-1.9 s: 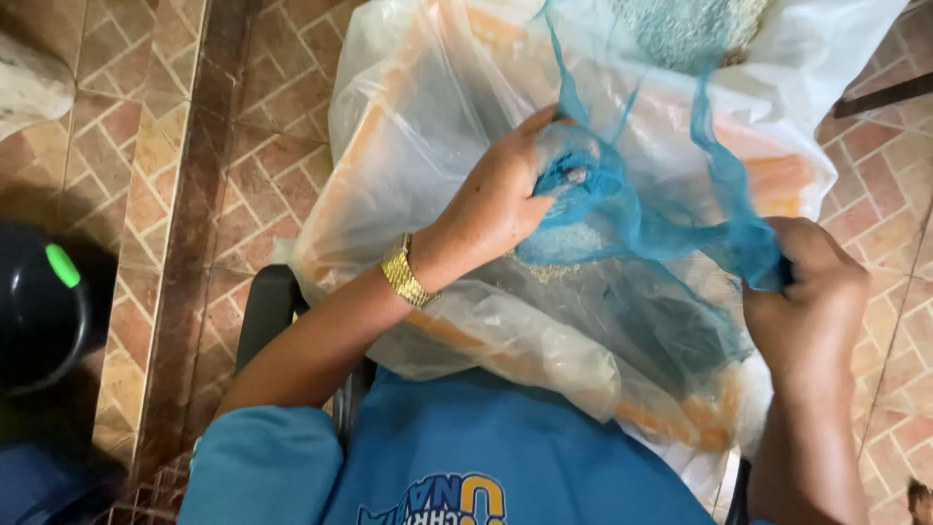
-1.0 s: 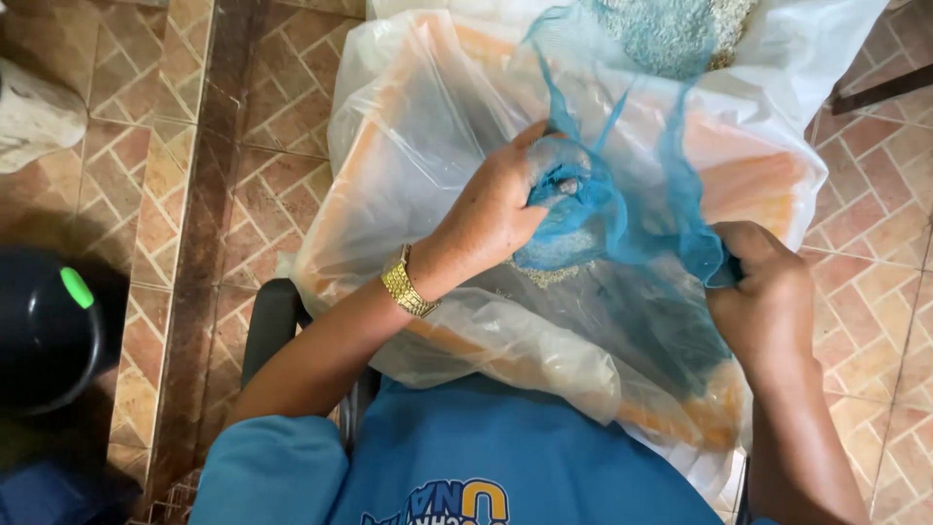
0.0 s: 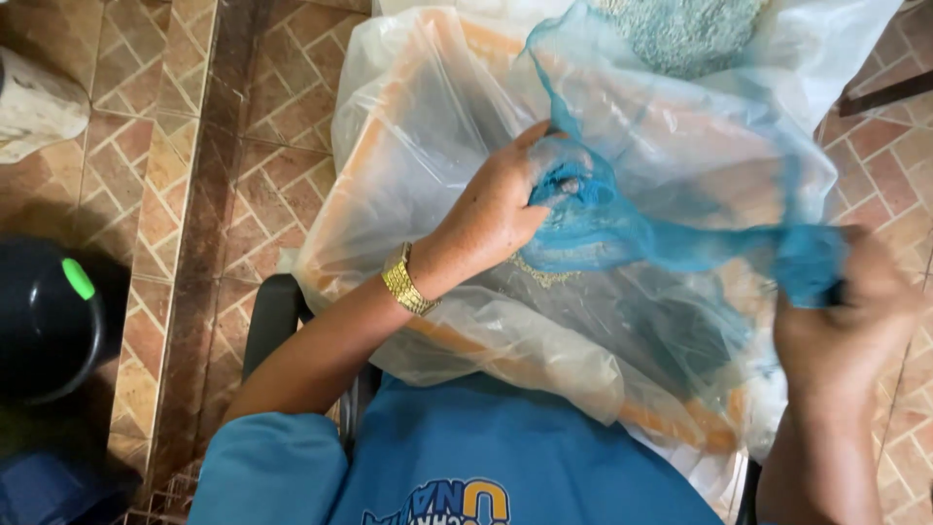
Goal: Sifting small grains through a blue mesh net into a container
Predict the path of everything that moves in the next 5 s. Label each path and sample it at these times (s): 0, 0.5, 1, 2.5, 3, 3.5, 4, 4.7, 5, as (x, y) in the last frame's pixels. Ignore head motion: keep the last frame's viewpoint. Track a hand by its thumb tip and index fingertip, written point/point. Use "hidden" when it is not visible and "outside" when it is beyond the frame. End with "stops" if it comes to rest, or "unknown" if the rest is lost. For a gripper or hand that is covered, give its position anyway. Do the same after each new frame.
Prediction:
blue mesh net: (663, 211) (679, 209) (669, 214) (688, 215) (697, 215) (619, 222) (632, 196) (649, 204) (651, 186)
left hand: (577, 183)/(585, 181) (575, 181)/(589, 165) (570, 185)/(587, 176) (506, 233)/(575, 208) (514, 239)/(579, 215) (538, 216)/(570, 206) (538, 177)/(553, 181) (548, 200)/(605, 177) (584, 166)/(600, 155)
right hand: (799, 250)/(797, 258) (816, 237)/(824, 265) (765, 235)/(779, 261) (850, 244)/(871, 200) outside/(901, 201) (662, 316)/(689, 246) (756, 265)/(748, 226) (760, 254)/(743, 227) (760, 238)/(732, 222)

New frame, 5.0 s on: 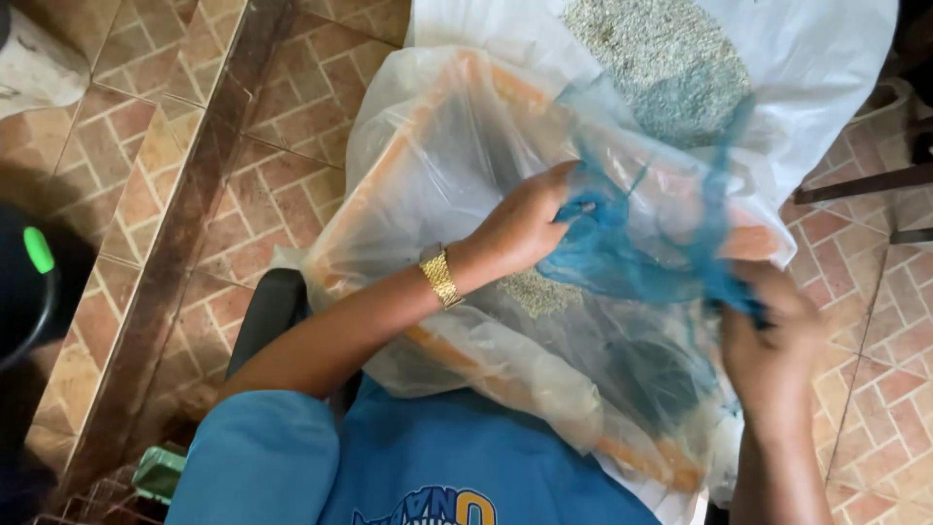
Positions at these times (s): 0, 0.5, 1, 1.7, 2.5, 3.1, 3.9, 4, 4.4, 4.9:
blue mesh net: (649, 233) (634, 222) (686, 178) (697, 202) (697, 201) (702, 197) (693, 199) (695, 180) (726, 178) (721, 215)
left hand: (594, 207)/(610, 199) (590, 204)/(614, 199) (695, 194)/(710, 175) (668, 196)/(673, 188) (660, 189)/(629, 185) (684, 202)/(672, 195) (680, 194)/(693, 155) (674, 171)/(691, 117) (650, 171)/(654, 138) (669, 219)/(694, 157)
right hand: (736, 292)/(715, 274) (687, 303)/(681, 270) (624, 278)/(675, 211) (708, 248)/(710, 268) (744, 261)/(729, 255) (731, 241)/(738, 270) (788, 256)/(765, 239) (716, 258)/(697, 239) (762, 209)/(786, 179) (670, 212)/(715, 189)

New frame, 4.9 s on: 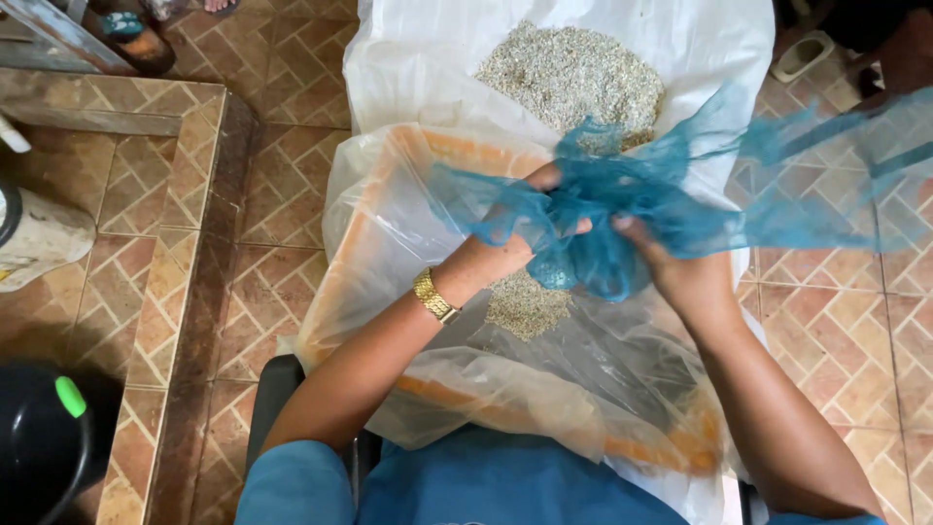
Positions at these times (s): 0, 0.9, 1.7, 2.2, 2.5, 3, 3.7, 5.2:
blue mesh net: (641, 204) (621, 214) (623, 214) (619, 217) (609, 204) (628, 199) (651, 132) (587, 223)
left hand: (593, 220)/(600, 162) (540, 232)/(547, 190) (529, 187)/(536, 206) (558, 241)/(558, 203) (531, 180)/(490, 214) (533, 155)/(537, 181) (549, 79)/(534, 105) (533, 192)/(525, 216)
right hand: (599, 213)/(636, 181) (625, 279)/(628, 222) (694, 221)/(678, 179) (696, 195)/(693, 156) (712, 181)/(719, 141) (752, 192)/(779, 154) (767, 99)/(776, 106) (633, 252)/(626, 235)

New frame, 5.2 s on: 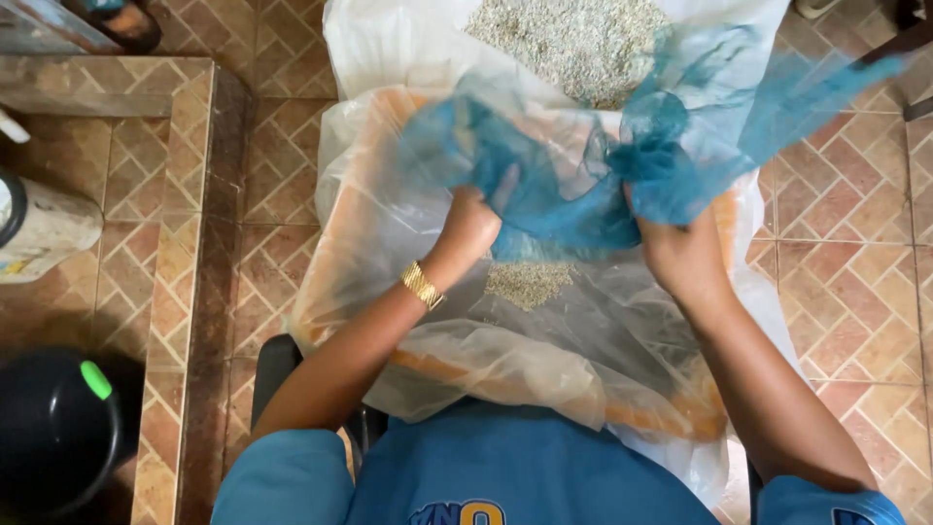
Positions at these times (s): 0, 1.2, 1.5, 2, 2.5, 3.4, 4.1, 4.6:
blue mesh net: (586, 197) (568, 210) (582, 209) (568, 211) (565, 199) (559, 196) stops
left hand: (525, 167)/(520, 193) (495, 185)/(491, 181) (516, 198)/(505, 190) (510, 180)/(506, 175) (491, 183)/(487, 168) (480, 182)/(477, 177) (481, 187)/(477, 185) (520, 166)/(514, 177)
right hand: (637, 225)/(629, 207) (653, 189)/(654, 173) (634, 195)/(653, 195) (623, 202)/(634, 164) (625, 215)/(637, 180) (621, 204)/(629, 174) (608, 214)/(615, 187) (603, 214)/(608, 190)

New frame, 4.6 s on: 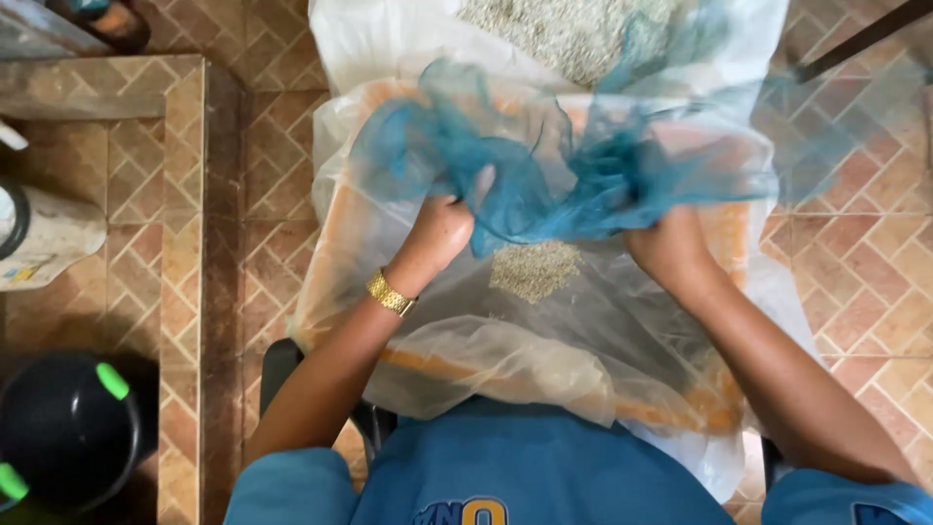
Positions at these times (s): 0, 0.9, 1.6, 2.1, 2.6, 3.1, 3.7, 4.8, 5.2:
blue mesh net: (554, 190) (573, 191) stops
left hand: (514, 157)/(510, 168) (533, 168)/(520, 197) (507, 159)/(502, 182) (496, 172)/(496, 192) (512, 178)/(517, 181) (508, 187)/(516, 190) (508, 174)/(516, 175) (505, 190)/(504, 201) (508, 191)/(510, 196)
right hand: (605, 201)/(610, 174) (609, 200)/(623, 166) (622, 191)/(631, 163) (618, 198)/(627, 170) (611, 200)/(618, 179) (616, 197)/(627, 168) (626, 192)/(633, 169) stops

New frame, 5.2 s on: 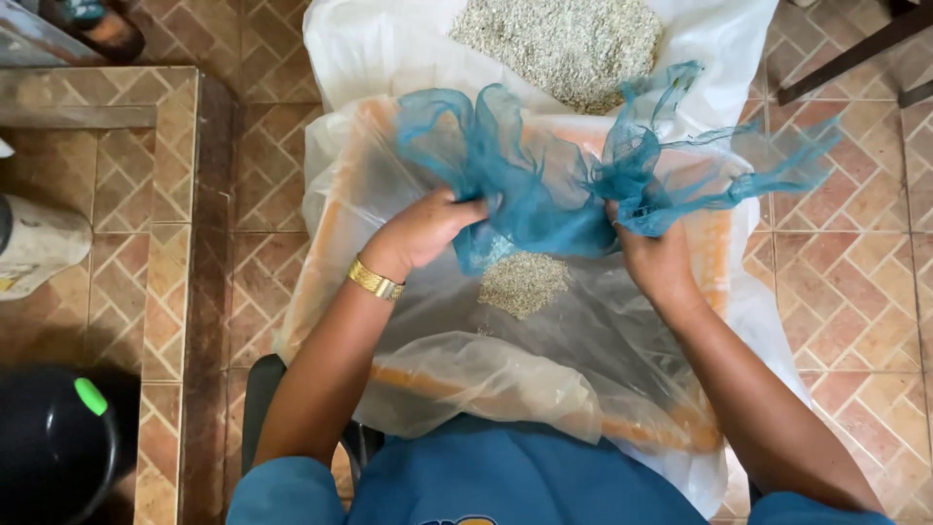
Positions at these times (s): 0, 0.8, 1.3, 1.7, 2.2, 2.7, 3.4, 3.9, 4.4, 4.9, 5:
left hand: (499, 204)/(501, 209) (503, 193)/(510, 188) (507, 182)/(510, 186) (513, 176)/(514, 186) (500, 183)/(497, 195) (504, 188)/(501, 196) (506, 188)/(500, 204) (508, 180)/(507, 190) (512, 182)/(509, 198) stops

